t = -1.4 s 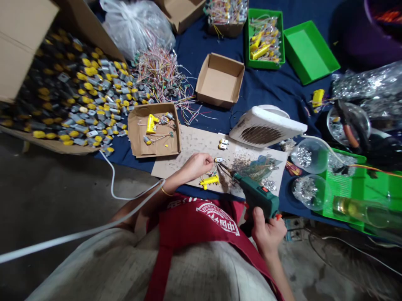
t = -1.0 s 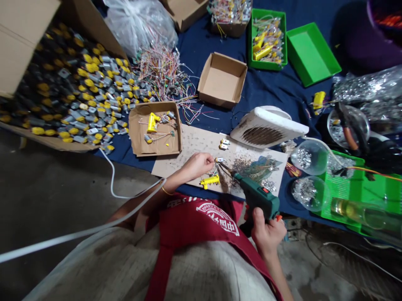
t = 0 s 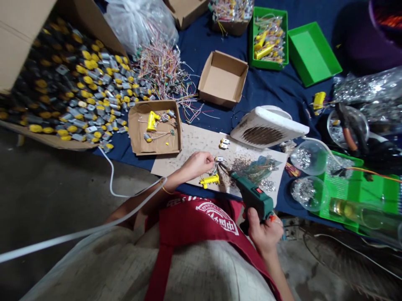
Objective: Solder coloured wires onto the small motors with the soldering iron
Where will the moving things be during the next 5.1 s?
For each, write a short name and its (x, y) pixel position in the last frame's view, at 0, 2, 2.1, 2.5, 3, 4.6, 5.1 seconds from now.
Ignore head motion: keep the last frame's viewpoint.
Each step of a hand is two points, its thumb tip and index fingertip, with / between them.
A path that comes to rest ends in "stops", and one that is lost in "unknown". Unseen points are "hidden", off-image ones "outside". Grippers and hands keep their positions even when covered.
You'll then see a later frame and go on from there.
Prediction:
green soldering gun: hidden hidden hidden (301, 211) (311, 208) (381, 230) (323, 211)
yellow plastic part with wired motor: (210, 179) (211, 181) (212, 180) (213, 177) (222, 149) (290, 28) hidden
left hand: (211, 164)/(212, 166) (205, 160)/(205, 156) (207, 173)/(206, 164) (208, 180)/(211, 174) (225, 153)/(227, 147) outside/(290, 0) (149, 133)/(153, 134)

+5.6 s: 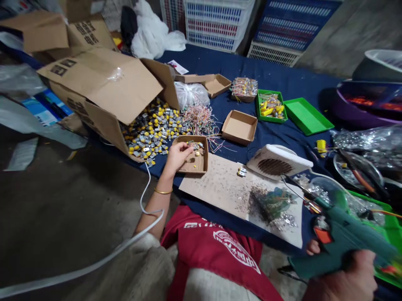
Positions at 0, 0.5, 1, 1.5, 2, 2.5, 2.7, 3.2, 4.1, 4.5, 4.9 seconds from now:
green soldering gun: (347, 234) (350, 239) (328, 226) (332, 233) (322, 224) (314, 221) (308, 218) (308, 221) (292, 225) (285, 222) (283, 222)
small silver motor with wires: (190, 149) (238, 182) (240, 175) (237, 179) (237, 175) (232, 176) stops
left hand: (197, 147)/(193, 150) (234, 177)/(236, 176) (223, 183)/(225, 182) (235, 176)/(231, 180) (232, 183)/(231, 184) (217, 189)/(216, 190) (222, 198)/(219, 196) (225, 191)/(226, 187) (235, 193)/(233, 195) stops
right hand: (354, 241)/(344, 236) (376, 261)/(338, 239) (346, 238)/(318, 228) (353, 246)/(322, 234) (338, 235)/(314, 229) (329, 232)/(303, 230) (322, 228)/(298, 226) (321, 230)/(297, 227) (302, 234)/(283, 244) (292, 230)/(275, 241) (291, 228)/(274, 241)

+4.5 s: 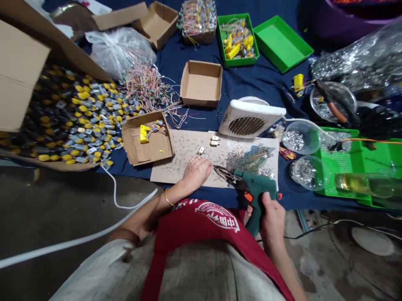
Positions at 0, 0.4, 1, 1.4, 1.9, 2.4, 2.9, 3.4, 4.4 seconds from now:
green soldering gun: (258, 184) (257, 183) (257, 184) (256, 184) (261, 180) (272, 198) (257, 199) (253, 199) (237, 197)
right hand: (264, 192)/(251, 202) (263, 190)/(250, 202) (256, 190)/(250, 206) (257, 189)/(250, 204) (263, 180)/(258, 192) (271, 209)/(262, 217) (252, 211)/(258, 233) (248, 209)/(252, 226) (234, 209)/(233, 204)

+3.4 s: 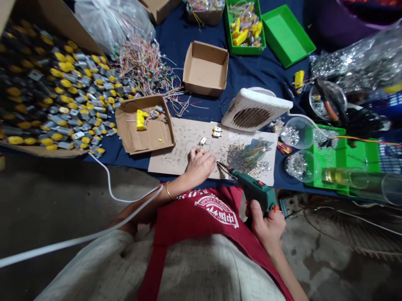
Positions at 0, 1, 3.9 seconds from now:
green soldering gun: (255, 189) (243, 187) (283, 177)
left hand: (214, 161)/(213, 164) (214, 160)/(213, 164) (204, 160)/(201, 155)
right hand: (251, 199)/(253, 215) (240, 199)/(238, 193) (285, 184)/(274, 193)

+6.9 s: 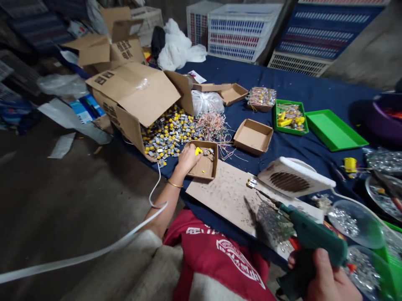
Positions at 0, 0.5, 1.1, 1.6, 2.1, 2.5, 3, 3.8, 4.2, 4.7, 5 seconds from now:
green soldering gun: (312, 234) (321, 242) (342, 266) (328, 252) (335, 257) (336, 260) (339, 260) (343, 264) (332, 255) (297, 221) (288, 218)
yellow plastic part with wired motor: (198, 151) (202, 148) (248, 186) (226, 184) (227, 182) hidden hidden (233, 187) (228, 188) (231, 187) (233, 191)
left hand: (200, 154)/(196, 150) (204, 148)/(200, 144) (255, 189)/(249, 181) (226, 192)/(229, 186) (235, 198)/(233, 197) (243, 193)/(244, 195) (245, 200)/(245, 197) (239, 192)/(238, 190) (228, 207)/(227, 205) (235, 211)/(236, 204) (238, 218)/(237, 214)
right hand: (309, 244)/(302, 251) (320, 250)/(308, 259) (347, 280)/(325, 278) (332, 262)/(318, 269) (338, 267)/(322, 273) (342, 272)/(324, 275) (343, 270)/(326, 275) (351, 276)/(331, 280) (337, 262)/(315, 264) (315, 231)/(283, 222) (304, 224)/(278, 219)

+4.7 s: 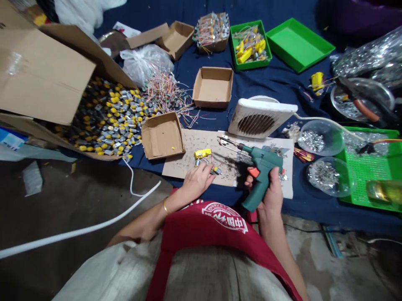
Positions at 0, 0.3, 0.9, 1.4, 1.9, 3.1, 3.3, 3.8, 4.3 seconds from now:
green soldering gun: (264, 162) (257, 162) (247, 159) (246, 160) (243, 156) (257, 156) (257, 154) (256, 149) (262, 148)
yellow plastic part with wired motor: (202, 154) (206, 157) (206, 156) (206, 157) (207, 159) (206, 165) (206, 163) (211, 157) (210, 156)
left hand: (213, 174)/(212, 168) (218, 179)/(216, 176) (220, 171)/(216, 168) (212, 173)/(207, 170) (209, 172)/(207, 173) (208, 170)/(206, 162) (208, 169)/(204, 160) (220, 166)/(221, 164) (221, 165)/(219, 168)
right hand: (278, 165)/(254, 167) (270, 162)/(250, 166) (256, 156)/(239, 156) (255, 159)/(240, 158) (251, 155)/(235, 155) (269, 157)/(250, 155) (268, 155)/(248, 154) (269, 149)/(246, 150) (273, 149)/(251, 148)

